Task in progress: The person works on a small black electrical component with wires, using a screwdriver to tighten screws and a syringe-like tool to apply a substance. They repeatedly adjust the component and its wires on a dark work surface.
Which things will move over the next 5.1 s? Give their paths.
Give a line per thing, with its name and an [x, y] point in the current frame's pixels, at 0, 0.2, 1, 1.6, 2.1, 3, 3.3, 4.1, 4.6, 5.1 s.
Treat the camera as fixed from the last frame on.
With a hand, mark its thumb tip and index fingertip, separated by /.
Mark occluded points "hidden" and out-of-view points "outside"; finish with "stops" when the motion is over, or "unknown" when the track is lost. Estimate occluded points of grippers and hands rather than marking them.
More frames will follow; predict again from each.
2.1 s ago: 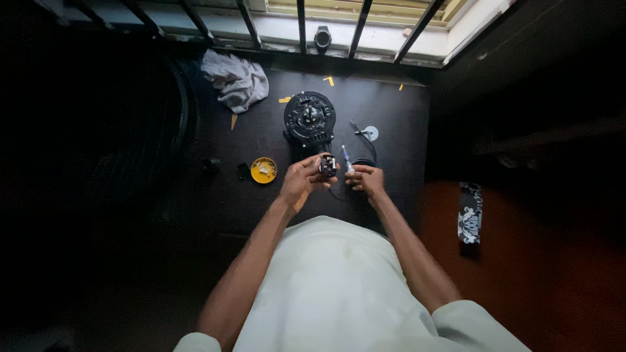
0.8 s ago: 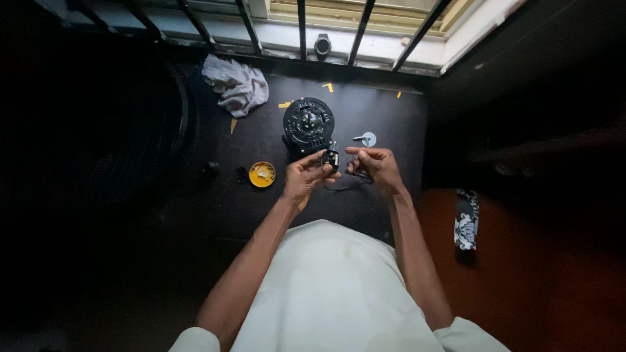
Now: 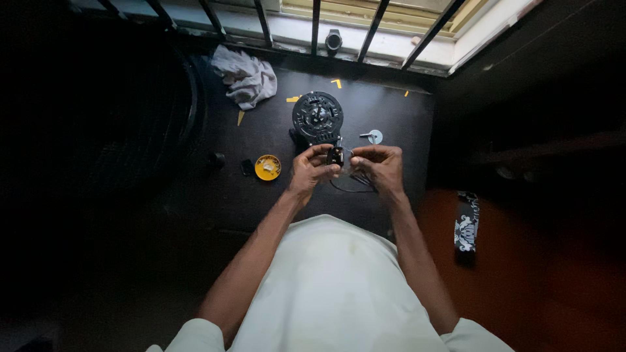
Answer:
black power cord: [359, 180] [359, 182] [357, 182] [356, 182] [353, 183] [347, 188] [348, 185] [344, 190] stops
left hand: [337, 167]/[333, 148] [338, 168]/[333, 149] [338, 170]/[335, 150] [338, 170]/[336, 150] [336, 167]/[336, 150] [336, 161]/[337, 154] [332, 158]/[333, 154] stops
right hand: [353, 159]/[354, 151] [351, 160]/[351, 153] [349, 161]/[349, 157] [348, 163]/[349, 157] [346, 164]/[348, 159] [341, 165]/[346, 159] [339, 166]/[343, 161] [340, 162]/[346, 159] [341, 161]/[346, 159] [342, 158]/[350, 156]

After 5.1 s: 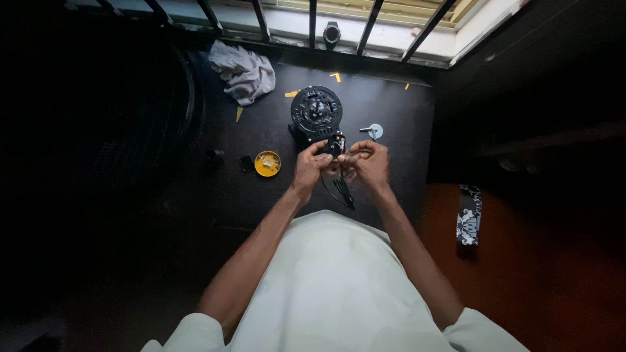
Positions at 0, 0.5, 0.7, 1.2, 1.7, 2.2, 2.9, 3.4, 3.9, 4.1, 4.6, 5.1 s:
black electrical plug: [335, 146] [338, 146] [337, 147] [330, 145] [332, 146] [332, 149] [335, 156] [327, 152] [309, 151] [318, 148] [335, 147] [333, 148]
blue and clear tester screwdriver: hidden hidden hidden [338, 146] [338, 146] [338, 146] [338, 146] [338, 146] [336, 143] [347, 150] [366, 151] [351, 152]
black power cord: [341, 189] [340, 189] [338, 189] [336, 188] [334, 188] [333, 188] [332, 189] [329, 185] [315, 185] [317, 184] [331, 191] [328, 192]
left hand: [330, 155]/[331, 141] [334, 153]/[333, 144] [332, 154]/[332, 145] [329, 151]/[329, 143] [331, 154]/[331, 144] [332, 157]/[332, 148] [334, 161]/[333, 149] [326, 158]/[326, 149] [311, 157]/[311, 150] [318, 154]/[316, 146] [336, 155]/[330, 144] [333, 155]/[329, 145]
right hand: [342, 153]/[349, 150] [341, 154]/[349, 150] [339, 155]/[347, 152] [333, 160]/[339, 155] [338, 159]/[342, 157] [337, 162]/[336, 142] [335, 167]/[336, 149] [363, 147]/[364, 143] [336, 148]/[342, 150] [352, 148]/[347, 149] [366, 149]/[369, 147] [355, 149]/[358, 148]

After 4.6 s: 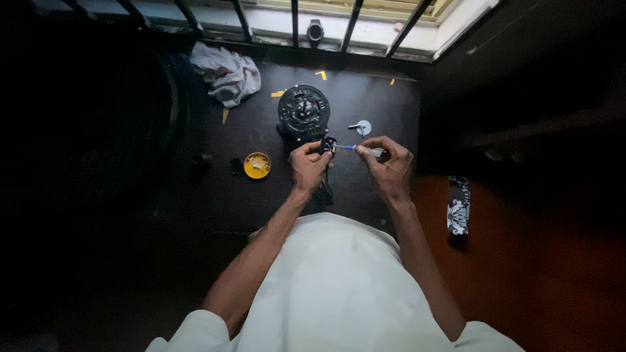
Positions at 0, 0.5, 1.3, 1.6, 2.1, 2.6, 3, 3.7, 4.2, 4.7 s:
blue and clear tester screwdriver: [362, 150] [347, 151] [353, 154] [353, 153] [354, 151] [354, 150] [352, 150] [353, 151] [353, 152] [363, 144]
right hand: [360, 147]/[363, 144] [349, 147]/[352, 146] [347, 141]/[350, 140] [346, 147]/[352, 126] [345, 144]/[351, 126] [344, 141]/[349, 123] [344, 145]/[345, 126] [342, 145]/[345, 126] [341, 148]/[343, 129] [358, 136]/[361, 138]

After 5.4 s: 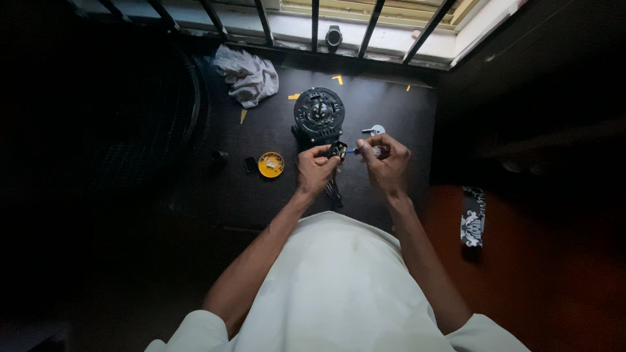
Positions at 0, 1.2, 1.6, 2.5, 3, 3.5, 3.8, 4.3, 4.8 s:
right hand: [361, 141]/[363, 145] [360, 142]/[363, 146] [356, 149]/[364, 145] [356, 153]/[361, 128] [352, 147]/[354, 141] [354, 153]/[358, 133] [362, 144]/[368, 143] [361, 145]/[358, 150] [349, 155]/[350, 138]

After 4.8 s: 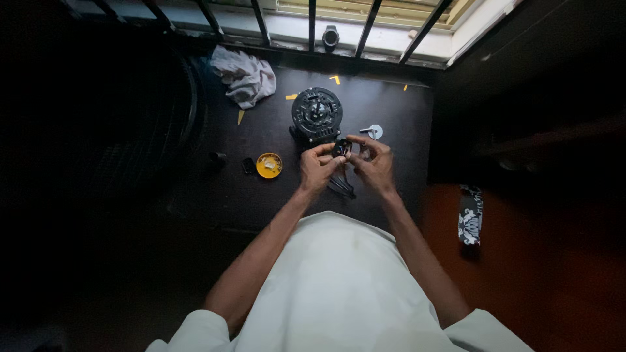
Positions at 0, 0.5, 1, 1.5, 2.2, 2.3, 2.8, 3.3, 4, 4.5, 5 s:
blue and clear tester screwdriver: [364, 151] [366, 150] [361, 151] [355, 154] [350, 154] [350, 155] [352, 154] stops
left hand: [343, 158]/[341, 146] [343, 161]/[340, 145] [341, 162]/[342, 154] [334, 147]/[335, 144] [328, 146]/[329, 143] [329, 144]/[328, 142] [329, 146]/[328, 142] [332, 148]/[330, 143] [334, 148]/[339, 146] [337, 153]/[338, 152] [336, 155]/[339, 155]
right hand: [347, 154]/[348, 137] [349, 154]/[350, 141] [346, 153]/[346, 156] [342, 158]/[344, 156] [340, 157]/[345, 163] [340, 157]/[345, 165] [343, 156]/[345, 165] [344, 154]/[346, 162] [344, 155]/[347, 163] [343, 156]/[345, 160] [342, 157]/[347, 157]

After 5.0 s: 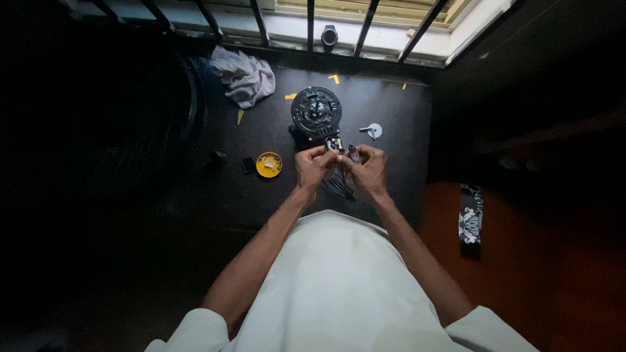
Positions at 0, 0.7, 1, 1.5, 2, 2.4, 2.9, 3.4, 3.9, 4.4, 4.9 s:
blue and clear tester screwdriver: [353, 153] [355, 153] [354, 153] [369, 139] [363, 147] stops
right hand: [340, 156]/[345, 156] [340, 157]/[347, 156] [338, 161]/[344, 158] [372, 137]/[369, 144] [361, 144]/[362, 141] [360, 144]/[361, 141] [360, 144]/[362, 142] [360, 145]/[363, 143] [360, 145]/[363, 134] [360, 136]/[365, 125] [359, 136]/[361, 128]

